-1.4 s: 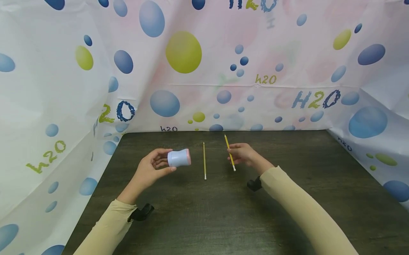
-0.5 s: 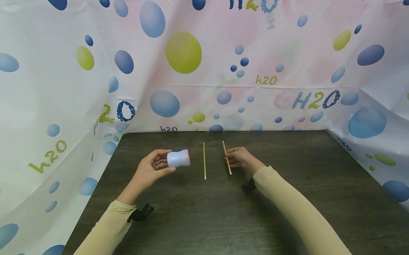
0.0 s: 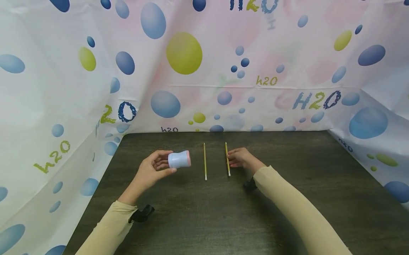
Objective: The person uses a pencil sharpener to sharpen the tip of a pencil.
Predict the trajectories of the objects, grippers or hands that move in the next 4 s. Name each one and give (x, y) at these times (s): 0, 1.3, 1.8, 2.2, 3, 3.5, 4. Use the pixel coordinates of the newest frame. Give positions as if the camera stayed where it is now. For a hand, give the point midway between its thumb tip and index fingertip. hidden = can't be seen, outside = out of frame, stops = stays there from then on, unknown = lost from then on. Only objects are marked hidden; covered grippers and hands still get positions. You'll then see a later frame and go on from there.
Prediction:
right hand: (226, 155) (226, 157) (225, 158) (224, 158) (229, 154) (221, 155) (209, 157)

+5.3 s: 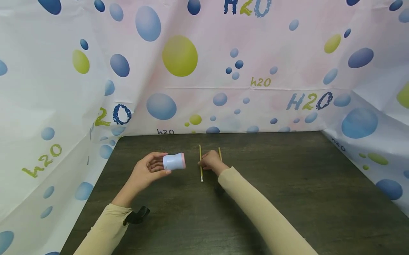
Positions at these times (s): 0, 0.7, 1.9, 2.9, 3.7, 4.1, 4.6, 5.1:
light blue pencil sharpener with pink end: (174, 161) (176, 161) (168, 153) (172, 156) (181, 160) (187, 164) (193, 170) (197, 177)
yellow pencil: (201, 163) (202, 163) (198, 165) (212, 167) (216, 166) (215, 166) (215, 171) (219, 178)
left hand: (168, 163) (169, 162) (161, 154) (165, 156) (173, 159) (181, 163) (187, 170) (191, 180)
right hand: (200, 162) (200, 165) (195, 162) (212, 170) (219, 168) (219, 169) (219, 171) (220, 178)

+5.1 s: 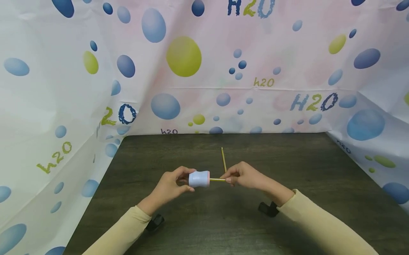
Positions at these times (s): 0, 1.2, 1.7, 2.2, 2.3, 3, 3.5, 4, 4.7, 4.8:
light blue pencil sharpener with pink end: (199, 179) (203, 176) (204, 175) (205, 170) (205, 170) (204, 181) (204, 177) (201, 176) stops
yellow pencil: (222, 180) (221, 175) (225, 179) (225, 173) (225, 172) (223, 182) (225, 177) (219, 174) (221, 172) (223, 173)
left hand: (194, 182) (198, 176) (198, 177) (193, 162) (192, 165) (197, 179) (200, 178) (197, 172) stops
right hand: (223, 180) (230, 175) (225, 179) (226, 175) (227, 176) (225, 184) (225, 179) (224, 175) stops

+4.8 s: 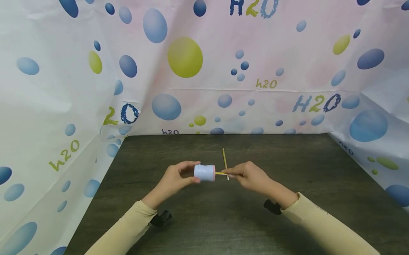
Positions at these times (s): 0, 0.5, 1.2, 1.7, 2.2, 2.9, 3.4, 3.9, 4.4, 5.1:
left hand: (199, 173) (196, 162) (199, 173) (199, 170) (197, 170) (198, 175) (198, 169) (202, 180) (200, 177) (199, 171)

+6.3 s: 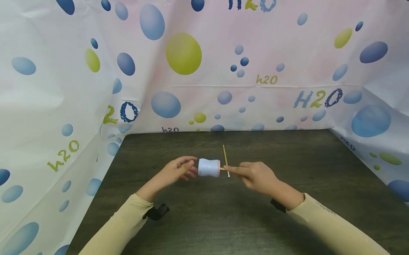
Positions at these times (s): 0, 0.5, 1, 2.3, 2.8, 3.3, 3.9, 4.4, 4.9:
light blue pencil sharpener with pink end: (209, 168) (209, 171) (211, 173) (212, 178) (212, 164) (208, 179) (209, 177) (210, 164) (210, 174)
yellow pencil: (224, 169) (225, 171) (230, 175) (232, 180) (226, 165) (223, 179) (229, 180) (230, 168) (225, 173)
left hand: (197, 161) (204, 170) (205, 174) (204, 180) (198, 161) (203, 180) (201, 178) (194, 160) (205, 175)
right hand: (230, 171) (230, 174) (229, 177) (230, 181) (231, 168) (231, 178) (226, 181) (228, 170) (230, 172)

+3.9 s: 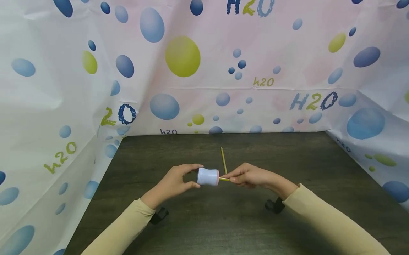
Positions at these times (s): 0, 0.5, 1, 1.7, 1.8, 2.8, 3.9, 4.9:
light blue pencil sharpener with pink end: (208, 177) (209, 164) (210, 174) stops
yellow pencil: (228, 180) (229, 168) (224, 173) (226, 172) (226, 172) (228, 169) (227, 172) (227, 173)
left hand: (200, 178) (193, 160) (205, 174) (199, 167) (197, 167) (202, 166) (203, 172) (205, 174)
right hand: (225, 180) (227, 170) (229, 172) (225, 174) (226, 175) (229, 171) (227, 177) (228, 178)

